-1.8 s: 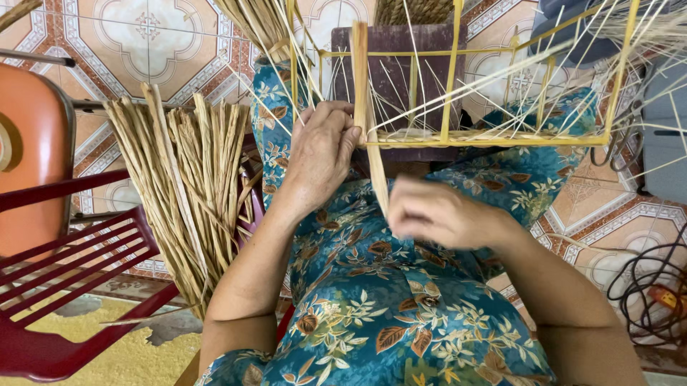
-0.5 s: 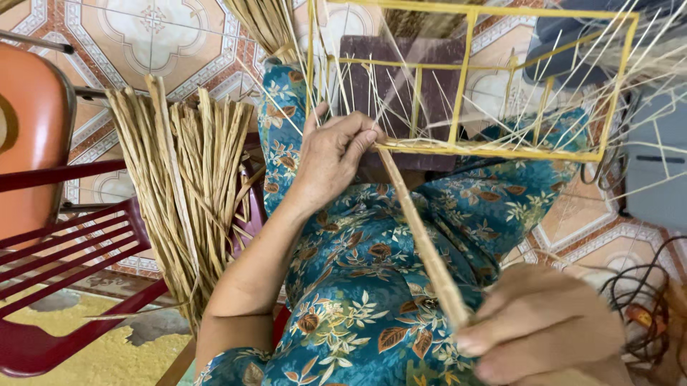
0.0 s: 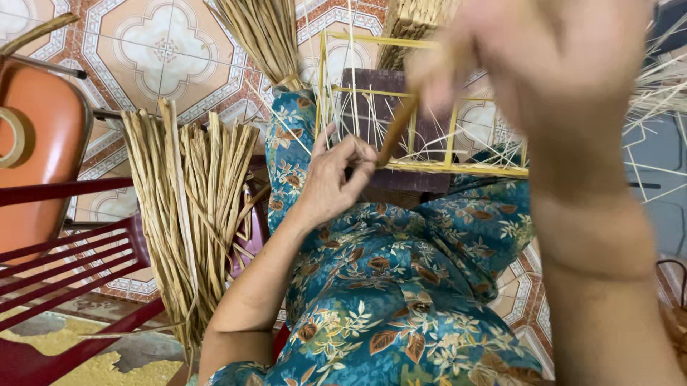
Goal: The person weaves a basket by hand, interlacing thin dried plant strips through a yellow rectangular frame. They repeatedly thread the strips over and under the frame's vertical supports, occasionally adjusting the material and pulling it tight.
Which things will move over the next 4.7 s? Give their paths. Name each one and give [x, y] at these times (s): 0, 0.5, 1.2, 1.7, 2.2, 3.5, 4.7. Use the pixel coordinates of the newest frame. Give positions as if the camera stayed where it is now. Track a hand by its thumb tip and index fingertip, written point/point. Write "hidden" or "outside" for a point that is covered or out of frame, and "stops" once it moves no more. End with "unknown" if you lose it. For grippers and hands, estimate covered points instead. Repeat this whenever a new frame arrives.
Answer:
long flat dried plant strip: [421, 84] [370, 60] [372, 68] [423, 79] [422, 83] [391, 71] [405, 239]
left hand: [371, 164]/[369, 160] [382, 142]/[363, 157] [381, 140]/[376, 150] [376, 175]/[373, 154] [378, 173]/[376, 148] [380, 158]/[372, 158] [379, 155]/[371, 151]
right hand: [509, 25]/[457, 52] [457, 14]/[435, 17] [394, 99]/[378, 65] [420, 45]/[414, 61] [434, 25]/[417, 51] [474, 82]/[467, 73] [377, 209]/[370, 193]

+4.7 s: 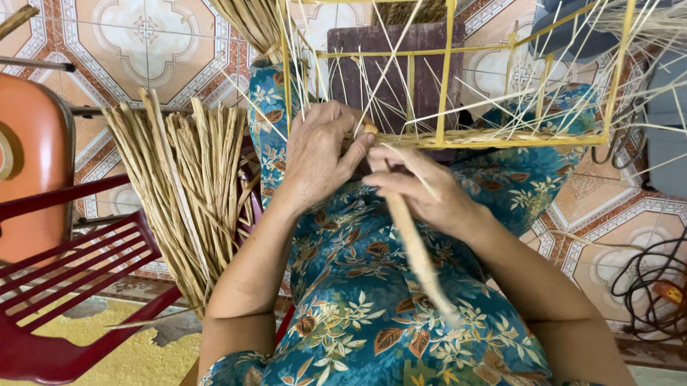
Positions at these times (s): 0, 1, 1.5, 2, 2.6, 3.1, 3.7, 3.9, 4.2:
long flat dried plant strip: [406, 225] [509, 242] [469, 58] [319, 37] [400, 35] [410, 36] [418, 47] [420, 47] [406, 45]
left hand: [373, 135]/[364, 130] [374, 155]/[377, 144] [380, 166]/[356, 129] [361, 142]/[354, 135] [373, 122]/[367, 115] [376, 156]/[370, 138] [380, 156]/[378, 137] [380, 156]/[378, 136] [379, 154]/[371, 131]
right hand: [374, 194]/[365, 178] [594, 281]/[554, 258] [427, 87]/[407, 93] outside [412, 135]/[384, 141] unknown

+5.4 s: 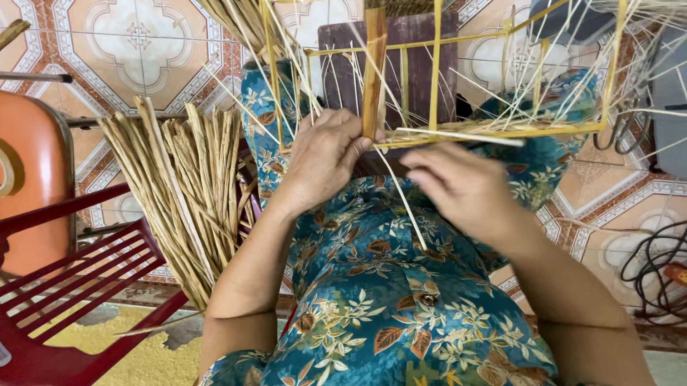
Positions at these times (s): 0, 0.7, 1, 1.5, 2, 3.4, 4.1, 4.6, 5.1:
long flat dried plant strip: [376, 32] [387, 176] [395, 203] [510, 239] [397, 278] [395, 36] [404, 42] [380, 58] [378, 70]
left hand: [370, 141]/[374, 137] [364, 134]/[353, 82] [365, 134]/[354, 82] [364, 135]/[372, 124] [362, 135]/[367, 138] [377, 159]/[371, 126] [375, 155]/[366, 130] [376, 148]/[366, 138] [378, 139]/[366, 139]
right hand: [418, 165]/[415, 150] [445, 299]/[445, 295] [392, 188]/[380, 173] [527, 262]/[509, 248] [422, 335]/[412, 310] [429, 6]/[417, 3] [406, 4]/[395, 27] [380, 64]/[370, 57] [381, 177]/[380, 165]

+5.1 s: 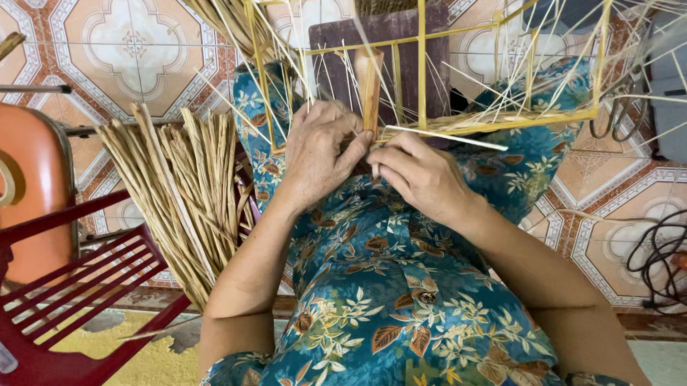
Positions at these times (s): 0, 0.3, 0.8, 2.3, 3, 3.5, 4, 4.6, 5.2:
long flat dried plant strip: [369, 66] [429, 231] [453, 217] [315, 43] [378, 33] [417, 25] [399, 21] [403, 21] [389, 22]
left hand: [371, 135]/[360, 136] [371, 136]/[354, 137] [369, 134]/[350, 130] [374, 149]/[361, 133] [376, 129]/[371, 111] [380, 134]/[374, 133] [381, 145]/[377, 134] [388, 144]/[374, 125] [384, 149]/[371, 126]
right hand: [377, 173]/[375, 161] [486, 302]/[472, 304] [421, 189]/[424, 203] [400, 143]/[389, 126] [383, 29]/[364, 24] outside [406, 2]/[393, 14] [404, 11]/[395, 24] [405, 32]/[386, 19]

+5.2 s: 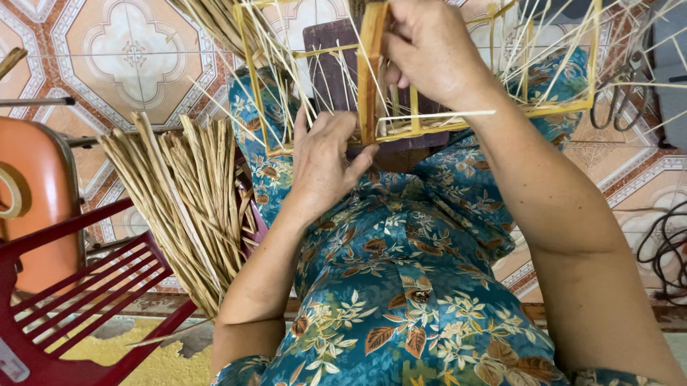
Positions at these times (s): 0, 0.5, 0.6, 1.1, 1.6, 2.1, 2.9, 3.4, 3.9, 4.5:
long flat dried plant strip: [371, 27] [382, 28] [383, 28] [374, 29] [372, 30] [361, 30] [356, 27] [375, 50] [394, 236] [499, 234]
left hand: [373, 152]/[359, 129] [379, 147]/[368, 123] [380, 147]/[367, 121] [378, 152]/[366, 124] [369, 152]/[378, 133] [364, 141]/[370, 136] [361, 135]/[357, 144] [361, 131]/[352, 135] [363, 129]/[355, 132] [368, 139]/[374, 128]
right hand: [388, 36]/[368, 24] [389, 25]/[371, 23] [390, 22]/[372, 23] [385, 33]/[369, 22] [435, 48]/[428, 19] [376, 147]/[384, 142] [379, 145]/[390, 141] [380, 163]/[389, 164] [404, 200]/[386, 186] [444, 210]/[432, 196]

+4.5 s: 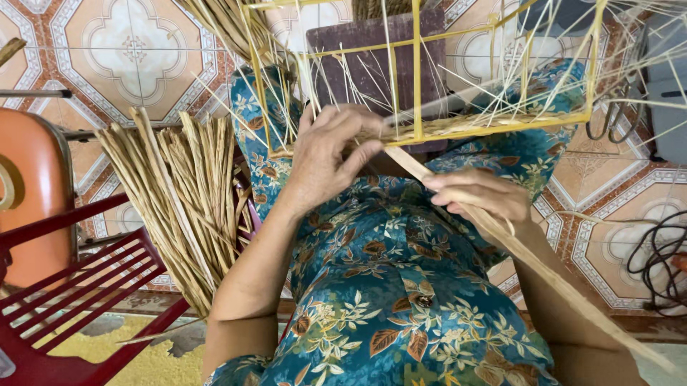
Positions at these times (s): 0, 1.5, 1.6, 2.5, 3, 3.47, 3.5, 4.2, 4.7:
long flat dried plant strip: [505, 238] [410, 33] [402, 28] [400, 44] [389, 53] [385, 61] [385, 62] [386, 68] [412, 234]
left hand: [377, 140]/[383, 129] [392, 155]/[385, 128] [390, 159]/[383, 134] [387, 157]/[374, 129] [388, 148]/[373, 136] [385, 142]/[381, 136] [385, 141]/[380, 138] [384, 137]/[373, 134] [387, 136]/[371, 139]
right hand: [450, 213]/[438, 199] [411, 15]/[395, 6] unknown

